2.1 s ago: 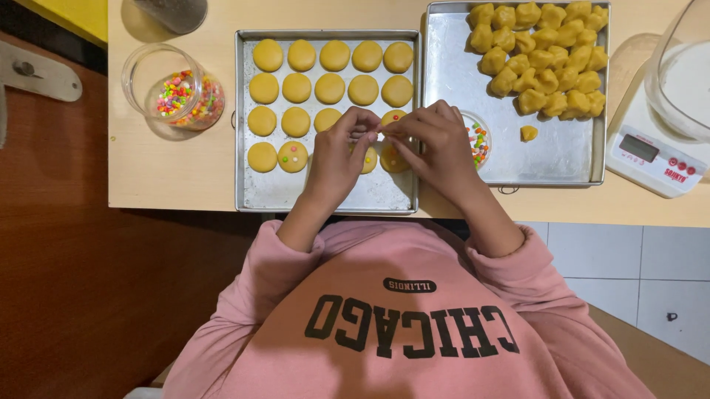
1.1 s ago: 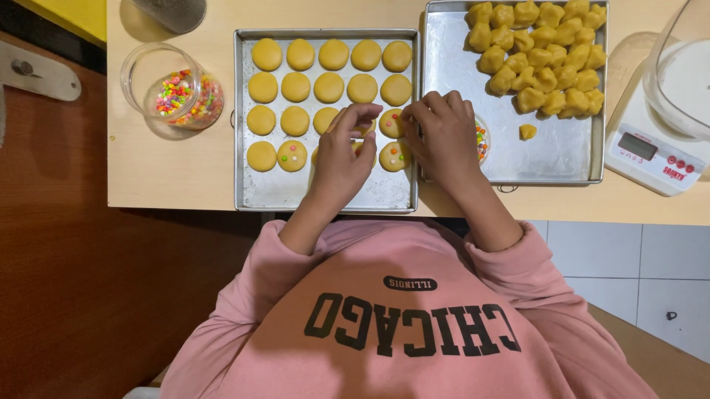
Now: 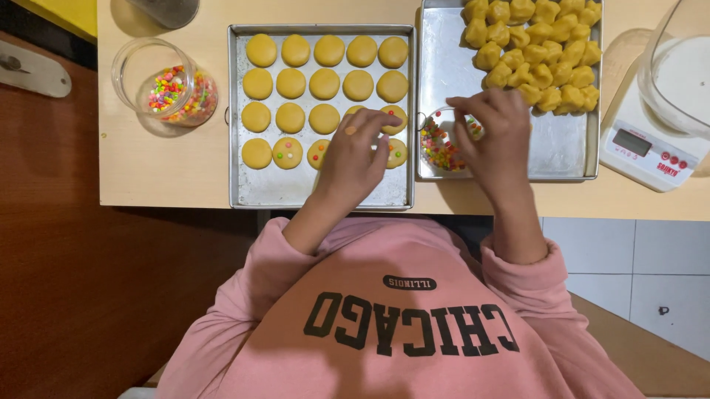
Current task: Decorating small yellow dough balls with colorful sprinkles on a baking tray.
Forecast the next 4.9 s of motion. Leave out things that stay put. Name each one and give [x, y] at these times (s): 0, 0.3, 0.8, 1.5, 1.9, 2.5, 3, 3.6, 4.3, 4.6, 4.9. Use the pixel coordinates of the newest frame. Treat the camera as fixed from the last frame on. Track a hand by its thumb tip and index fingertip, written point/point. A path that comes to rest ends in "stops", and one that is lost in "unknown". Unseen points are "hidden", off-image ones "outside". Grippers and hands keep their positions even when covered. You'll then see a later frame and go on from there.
green sprinkle: hidden hidden hidden hidden hidden hidden hidden [418, 131] [354, 122] stops
left hand: [383, 138]/[399, 122] [430, 157]/[442, 148] [426, 149]/[435, 143] [346, 115]/[347, 116] [353, 116]/[354, 118] [353, 110]/[355, 103] [390, 121]/[388, 113] [416, 133]/[418, 125] [348, 125]/[351, 122] [350, 123]/[352, 118] [349, 123]/[350, 116]
right hand: [458, 117]/[447, 108] [470, 155]/[462, 139] [460, 153]/[454, 145] [465, 127]/[463, 115] [466, 127]/[466, 117] [465, 129]/[466, 119] [453, 132]/[462, 113] [426, 133]/[435, 114] [444, 123]/[442, 112] [445, 128]/[443, 122] [438, 132]/[440, 128]

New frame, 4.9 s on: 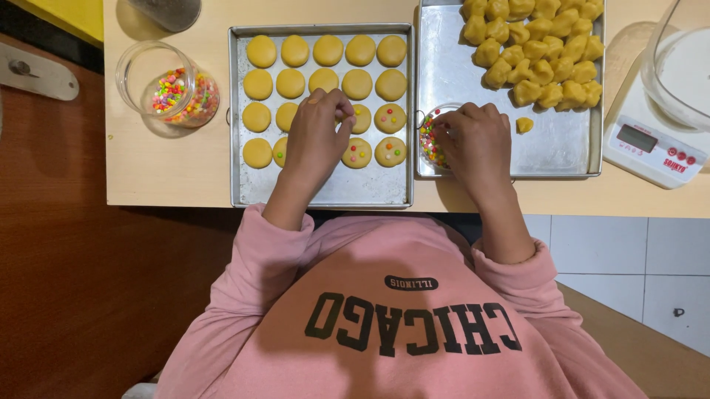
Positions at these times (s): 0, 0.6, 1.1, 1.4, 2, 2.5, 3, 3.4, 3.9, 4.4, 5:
left hand: [348, 122]/[349, 115] [349, 122]/[349, 116] [349, 123]/[347, 117] [345, 122]/[346, 114] [412, 144]/[426, 135] [425, 147]/[437, 142] [433, 151]/[444, 144] [438, 150]/[451, 141] [312, 113]/[315, 106] [310, 107]/[314, 105] [311, 113]/[319, 113]
right hand: [438, 130]/[439, 126] [375, 118]/[376, 114] [365, 116]/[366, 116] [371, 121]/[367, 124] [470, 135]/[462, 123] [461, 151]/[458, 141] [466, 136]/[458, 124] [470, 122]/[470, 108] [455, 124]/[464, 100] stops

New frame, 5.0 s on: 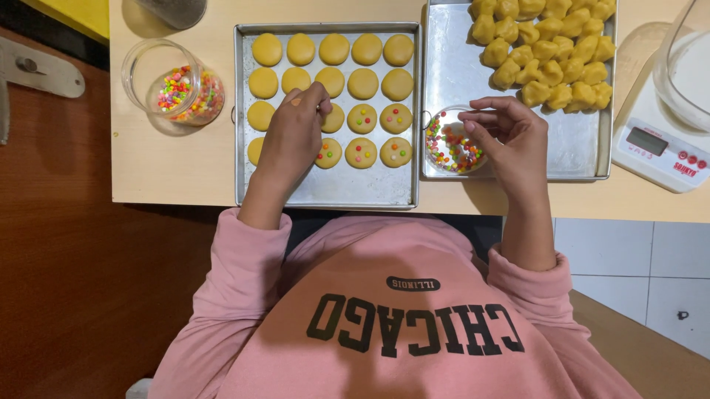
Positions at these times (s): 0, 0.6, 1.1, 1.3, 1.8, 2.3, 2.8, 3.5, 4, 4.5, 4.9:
purple sprinkle: hidden hidden [417, 128] [412, 129] [326, 117] stops
orange sprinkle: hidden hidden hidden hidden hidden hidden hidden [417, 137] [363, 122] [337, 117] [335, 116]
left hand: [318, 113]/[326, 113] [320, 117]/[327, 120] [416, 131]/[417, 127] [412, 133]/[411, 129] [323, 119]/[325, 119] [321, 123]/[322, 121] [324, 118]/[324, 116] [412, 141]/[412, 135] [364, 125]/[362, 118] [337, 121]/[337, 116] [332, 122]/[332, 113]
right hand: [461, 124]/[469, 103] [453, 128]/[462, 106] [418, 136]/[426, 118] [414, 135]/[421, 118] [418, 131]/[428, 111] [420, 132]/[429, 112] [421, 133]/[432, 112] [421, 137]/[434, 116] [418, 137]/[432, 110] [429, 130]/[447, 105] [428, 130]/[446, 105]

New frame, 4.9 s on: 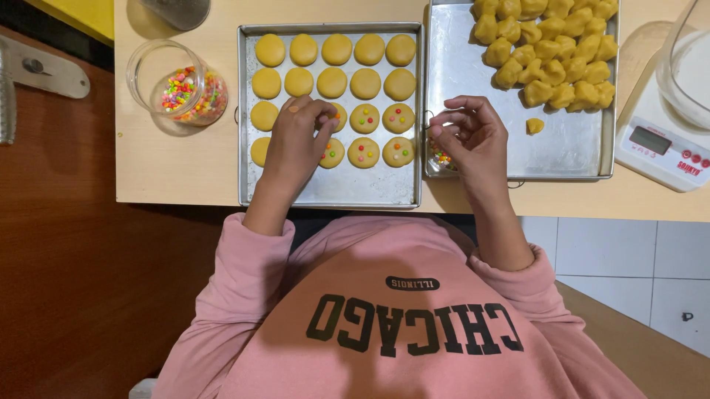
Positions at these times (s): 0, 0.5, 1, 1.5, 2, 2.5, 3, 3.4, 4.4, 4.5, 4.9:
peach sprinkle: hidden hidden hidden hidden hidden hidden hidden [442, 130] [294, 110] stops
left hand: [333, 122]/[333, 113] [326, 119]/[334, 111] [325, 121]/[335, 114] [323, 130]/[335, 121] [364, 131]/[375, 119] [429, 150]/[450, 123] [453, 142]/[459, 126] [441, 134]/[442, 128] [289, 114]/[289, 112] [286, 116]/[289, 113] [281, 120]/[290, 113]
right hand: [429, 129]/[447, 105] [431, 129]/[445, 106] [431, 129]/[445, 106] [437, 127]/[453, 103] [471, 137]/[473, 115] [463, 140]/[456, 136] [463, 135]/[466, 128] [445, 136]/[449, 127] [438, 133]/[441, 120] stops

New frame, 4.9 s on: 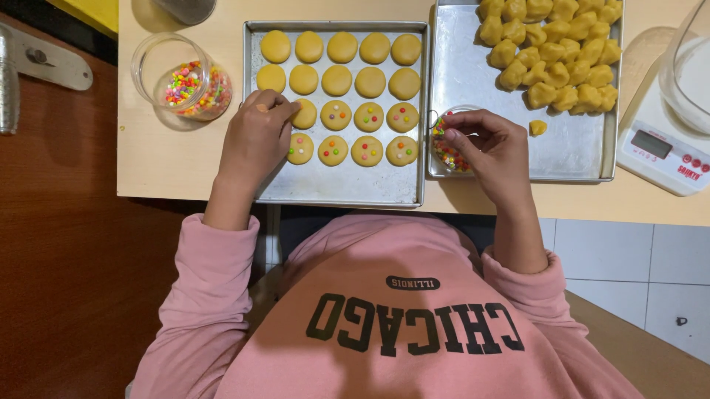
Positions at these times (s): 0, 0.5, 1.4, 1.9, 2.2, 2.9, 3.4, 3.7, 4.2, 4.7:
yellow sprinkle: hidden hidden hidden hidden [396, 147] [294, 115] stops
left hand: [285, 117]/[295, 110] [286, 116]/[299, 110] [422, 145]/[424, 137] [410, 146]/[413, 146] [389, 148]/[390, 150] [289, 115]/[288, 112] [290, 123]/[292, 118] [286, 128]/[293, 121] [363, 148]/[365, 141] [390, 150]/[392, 144]
right hand: [442, 132]/[444, 119] [440, 133]/[443, 120] [431, 140]/[440, 112] [417, 148]/[426, 109] [405, 151]/[412, 111] [415, 147]/[425, 109] [415, 147]/[425, 109] [416, 146]/[425, 110] [408, 153]/[420, 115] [452, 120]/[468, 93]

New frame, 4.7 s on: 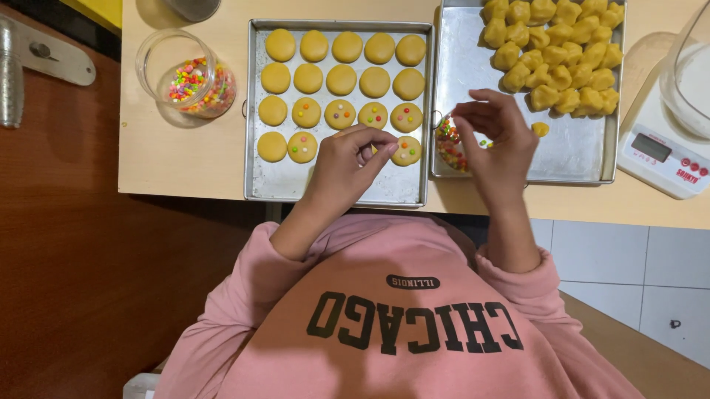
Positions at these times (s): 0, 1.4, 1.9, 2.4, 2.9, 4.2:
red sprinkle: hidden [417, 142] [308, 107] [309, 113] stops
left hand: [393, 148]/[396, 142] [412, 148]/[418, 141] [305, 105]/[306, 101] [304, 115]/[307, 110] [294, 125]/[305, 118] [450, 148]/[452, 131]
right hand: [455, 119]/[472, 93] [417, 148]/[429, 119] [438, 131]/[457, 96] [442, 129]/[459, 96] [480, 110]/[505, 81] [452, 141]/[456, 131]

